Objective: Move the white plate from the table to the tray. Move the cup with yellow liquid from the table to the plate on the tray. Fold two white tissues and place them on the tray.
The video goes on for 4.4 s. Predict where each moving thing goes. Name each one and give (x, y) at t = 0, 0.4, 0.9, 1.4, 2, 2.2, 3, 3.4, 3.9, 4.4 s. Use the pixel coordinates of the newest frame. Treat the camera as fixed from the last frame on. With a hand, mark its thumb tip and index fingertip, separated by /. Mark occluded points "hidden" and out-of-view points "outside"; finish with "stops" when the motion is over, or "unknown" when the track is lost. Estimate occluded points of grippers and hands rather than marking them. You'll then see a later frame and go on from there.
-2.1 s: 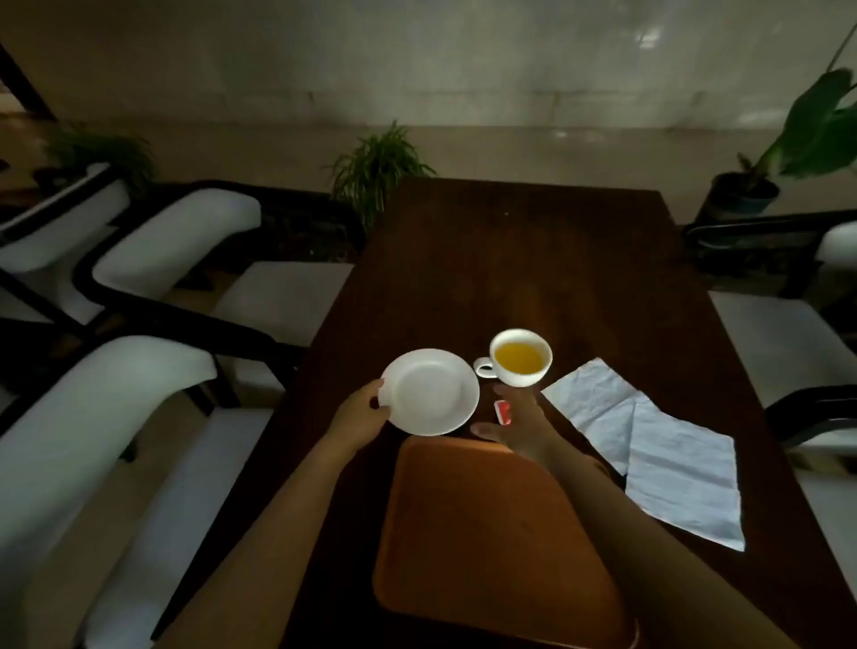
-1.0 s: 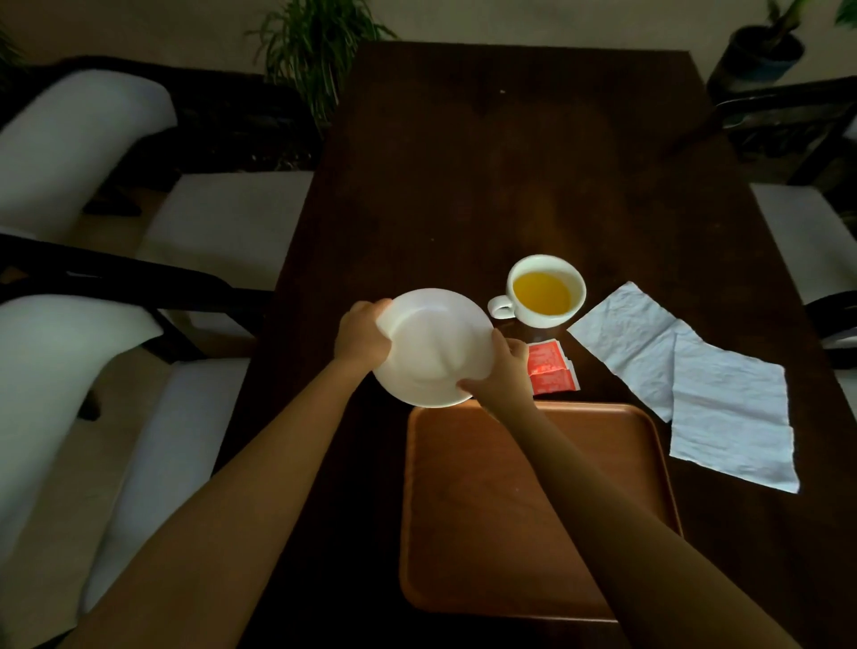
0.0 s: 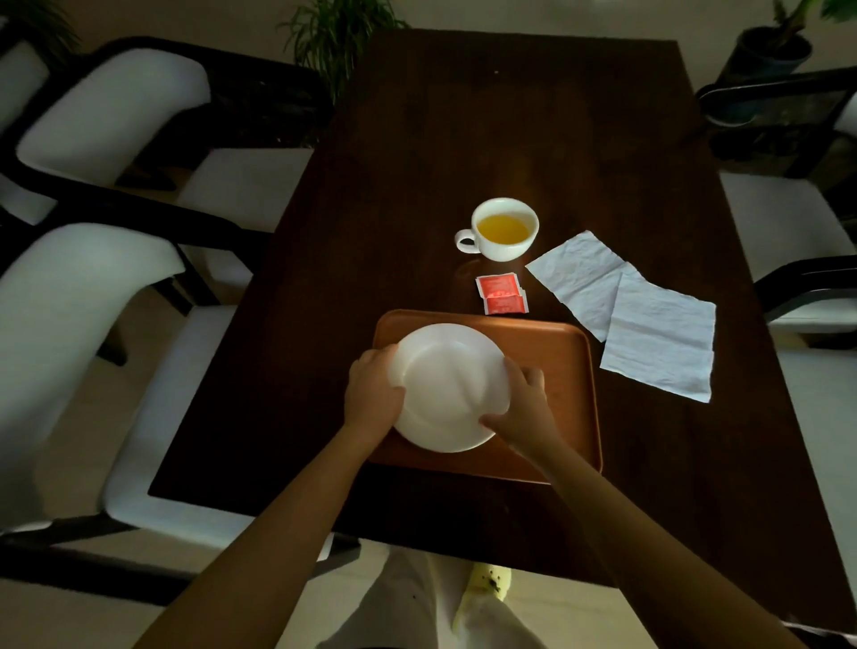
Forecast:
white cup with yellow liquid: (505, 229) (505, 229) (505, 229) (503, 228) (484, 246) (470, 271) (452, 377) stops
left hand: (398, 379)/(395, 346) (408, 380)/(394, 340) (474, 261)/(450, 198) (489, 255)/(482, 196) (470, 278)/(462, 219) (459, 307)/(441, 241) (448, 419)/(427, 350) (453, 419)/(425, 344) (638, 357)/(653, 316) (631, 356)/(637, 356)
right hand: (474, 412)/(500, 356) (480, 410)/(505, 358) (505, 262)/(550, 221) (497, 257)/(529, 219) (484, 281)/(514, 231) (470, 313)/(498, 258) (457, 422)/(480, 355) (459, 424)/(482, 355) (677, 381)/(678, 362) (711, 390)/(705, 391)

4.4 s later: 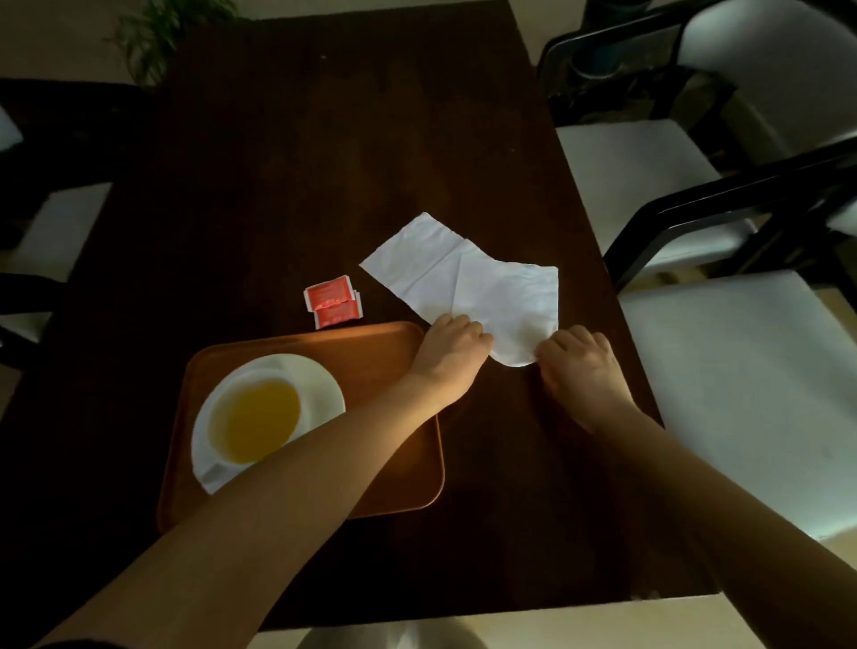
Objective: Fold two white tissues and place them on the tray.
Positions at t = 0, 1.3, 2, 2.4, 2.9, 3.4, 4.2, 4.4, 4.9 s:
white tissue: (506, 308) (524, 278) (410, 382) (393, 393) (399, 406) stops
white tissue: (420, 264) (420, 264) (420, 264) (420, 264) (420, 264) (420, 264) (454, 258) (452, 258) (442, 253)
left hand: (470, 342)/(481, 341) (486, 270)/(492, 269) (387, 410)/(367, 366) (363, 425)/(350, 385) (377, 427)/(368, 386) (444, 323)/(445, 297) (419, 255)/(421, 255) (404, 240)/(413, 227) (447, 278)/(438, 275)
right hand: (554, 362)/(551, 363) (530, 272)/(531, 268) (409, 328)/(409, 320) (391, 341)/(397, 324) (412, 325)/(419, 306) (483, 311)/(479, 279) (480, 231)/(474, 225) (470, 226)/(466, 214) (482, 268)/(475, 258)

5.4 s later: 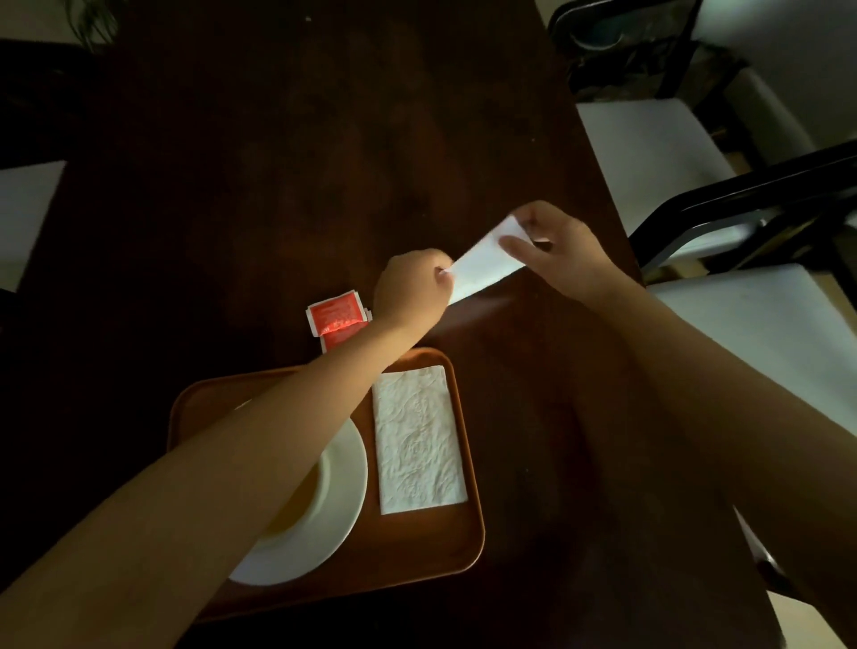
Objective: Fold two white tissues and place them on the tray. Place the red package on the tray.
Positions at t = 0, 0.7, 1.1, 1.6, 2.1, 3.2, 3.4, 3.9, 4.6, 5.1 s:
white tissue: (485, 260) (423, 410) (416, 439) (411, 433) stops
red packets: (339, 320) (339, 320) (339, 320) (339, 320) (342, 322) (339, 292) (349, 292) (396, 323) (428, 493) (430, 522)
left hand: (443, 269)/(445, 274) (401, 445)/(372, 397) (402, 478)/(373, 426) (358, 404)/(349, 362) (334, 339)/(320, 280) (311, 275)/(318, 268) (326, 271)/(332, 264) (376, 300)/(386, 293) (423, 528)/(419, 465) (431, 558)/(423, 496)
right hand: (503, 237)/(505, 226) (446, 343)/(445, 336) (429, 365)/(430, 349) (418, 324)/(419, 295) (355, 343)/(342, 279) (360, 307)/(352, 252) (371, 313)/(357, 242) (417, 346)/(400, 283) (443, 531)/(431, 463) (441, 561)/(435, 490)

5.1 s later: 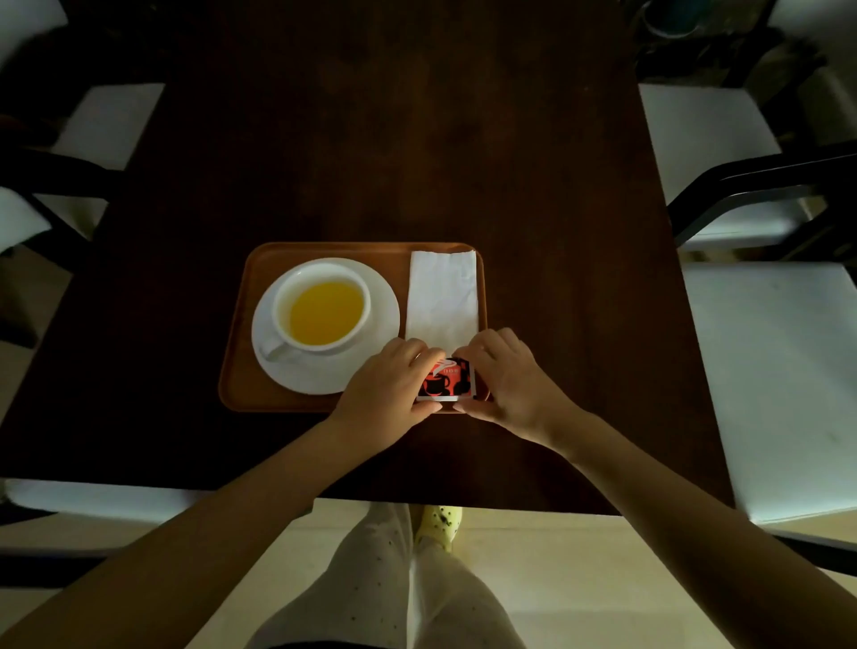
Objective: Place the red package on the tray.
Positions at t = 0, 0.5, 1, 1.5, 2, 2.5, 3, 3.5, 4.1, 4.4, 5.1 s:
left hand: (445, 396)/(444, 349) (434, 374)/(425, 352) (437, 367)/(426, 339) (434, 372)/(425, 346) (434, 375)/(424, 354) (421, 380)/(416, 364) (429, 376)/(417, 361) (419, 378)/(418, 352) (420, 381)/(417, 351) (352, 384)/(325, 342) (280, 352)/(241, 312)
right hand: (452, 402)/(454, 350) (467, 343)/(469, 316) (449, 314)/(445, 283) (445, 350)/(446, 327) (452, 343)/(455, 337) (447, 354)/(449, 348) (463, 335)/(463, 331) (451, 378)/(449, 356) (454, 381)/(451, 354) (408, 358)/(404, 291) (359, 352)/(342, 278)

